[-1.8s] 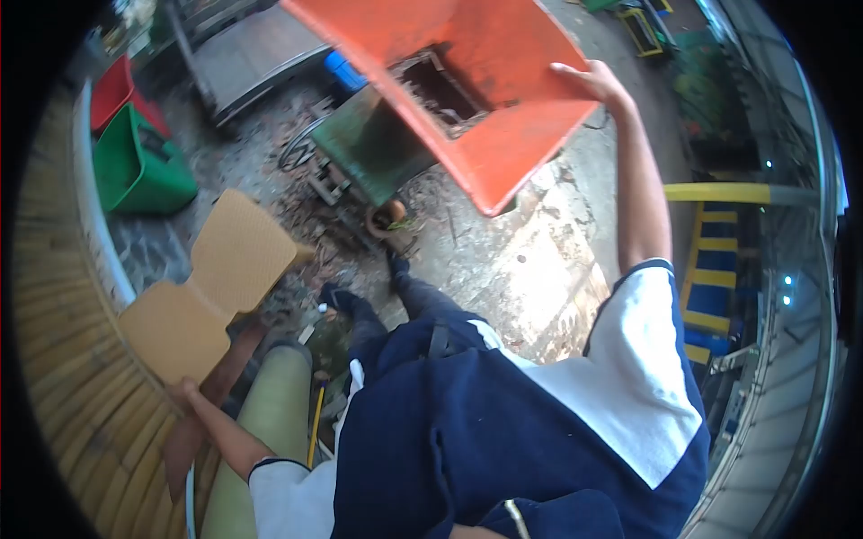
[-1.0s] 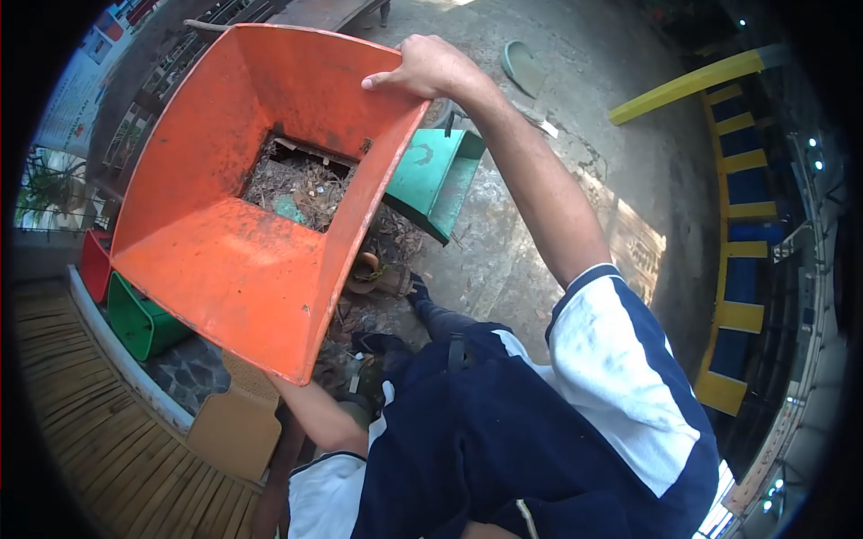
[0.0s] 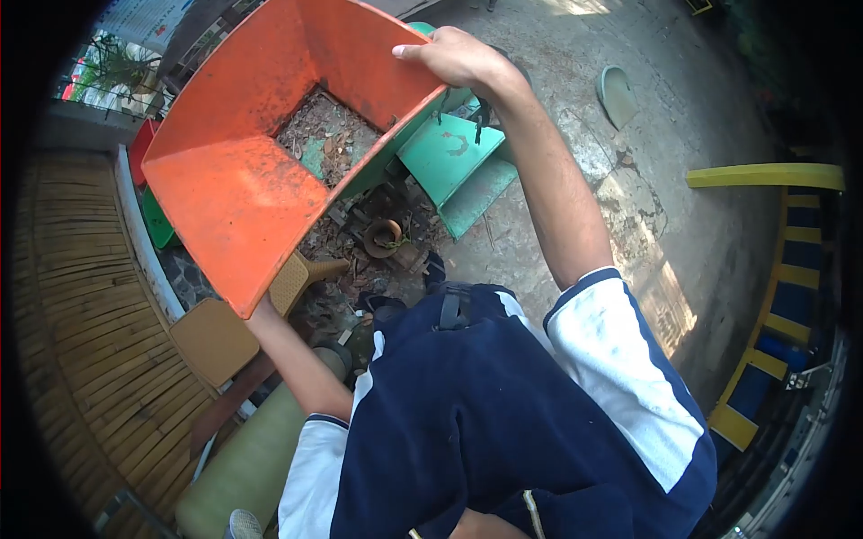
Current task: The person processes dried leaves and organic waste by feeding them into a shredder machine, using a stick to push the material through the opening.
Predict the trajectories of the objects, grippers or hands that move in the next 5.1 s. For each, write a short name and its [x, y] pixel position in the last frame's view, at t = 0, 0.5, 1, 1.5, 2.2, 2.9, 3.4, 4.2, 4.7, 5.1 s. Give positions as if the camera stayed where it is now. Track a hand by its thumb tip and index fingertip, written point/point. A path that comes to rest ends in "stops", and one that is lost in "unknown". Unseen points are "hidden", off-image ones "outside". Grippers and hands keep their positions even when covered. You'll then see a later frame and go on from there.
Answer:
orange hopper with green shredder cover: [324, 141] [326, 146] [325, 149] [315, 144] [321, 149] [308, 163] [304, 169] [311, 160] [333, 156] [348, 153]
wooden stick: [373, 8] [456, 60] [326, 21] [282, 18] [262, 17] [230, 122] [198, 241] [200, 268] [223, 284] [243, 288]
tan plastic chair: [229, 330] [229, 330] [229, 330] [234, 307] [233, 300] [218, 314] [218, 314] [241, 314] [251, 314] [251, 315]
right hand: [396, 54]/[413, 59] [396, 53]/[402, 44] [342, 81]/[343, 72] [317, 97]/[317, 83] [308, 103]/[301, 84] [269, 188]/[270, 175] [252, 270]/[251, 257] [257, 284]/[257, 274] [272, 292]/[269, 280] [281, 289]/[277, 279]

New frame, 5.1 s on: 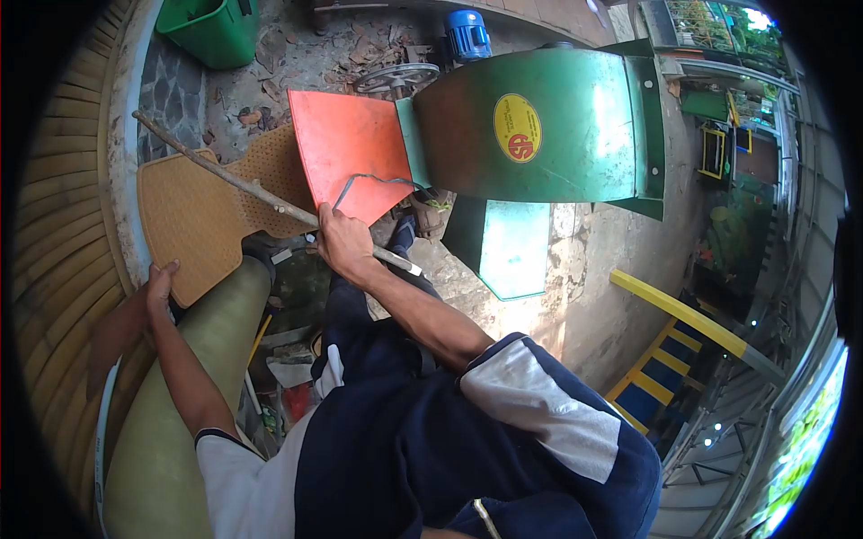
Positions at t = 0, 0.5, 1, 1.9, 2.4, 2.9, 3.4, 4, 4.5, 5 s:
orange hopper with green shredder cover: [465, 141] [457, 142] [486, 156] stops
wooden stick: [276, 202] [281, 219] [470, 282] [646, 261] [621, 278] [604, 274] [630, 232] [654, 156] [668, 168] [652, 152]
tan plastic chair: [227, 209] [213, 203] [236, 233] [274, 247] [274, 247] [274, 247] [274, 247] hidden hidden hidden
left hand: [175, 262]/[171, 254] [173, 254]/[164, 251] [159, 222]/[137, 246] [601, 302]/[598, 295] [617, 259]/[613, 251] [580, 282]/[574, 275] [605, 222]/[602, 213] [658, 147]/[664, 128] [622, 141]/[624, 113] [624, 152]/[631, 125]
right hand: [326, 231]/[330, 219] [330, 236]/[338, 224] [498, 315]/[507, 302] [624, 325]/[620, 324] [607, 315]/[603, 315] [598, 305]/[595, 306] [631, 255]/[630, 258] [660, 190]/[657, 192] [667, 197]/[664, 200] [658, 191]/[655, 193]

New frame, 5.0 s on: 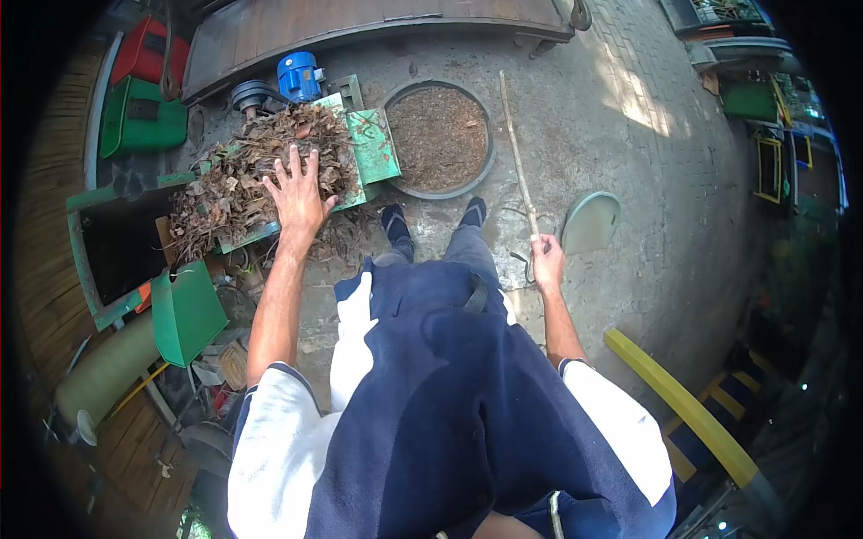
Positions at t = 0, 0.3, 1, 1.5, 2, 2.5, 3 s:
wooden stick: [518, 162] [535, 170] [515, 177] [507, 157] [505, 166] [521, 184] [573, 236]
left hand: [327, 198]/[312, 152] [312, 193]/[310, 160] [265, 171]/[244, 155] [205, 239]/[201, 219] [204, 238]/[200, 220] [380, 160]/[384, 146] outside/[540, 510]
right hand: [536, 236]/[538, 239] [542, 244]/[545, 247] [531, 248]/[534, 252] [530, 234]/[534, 239] [525, 244]/[530, 245] [529, 259]/[532, 253] [571, 298]/[575, 291]

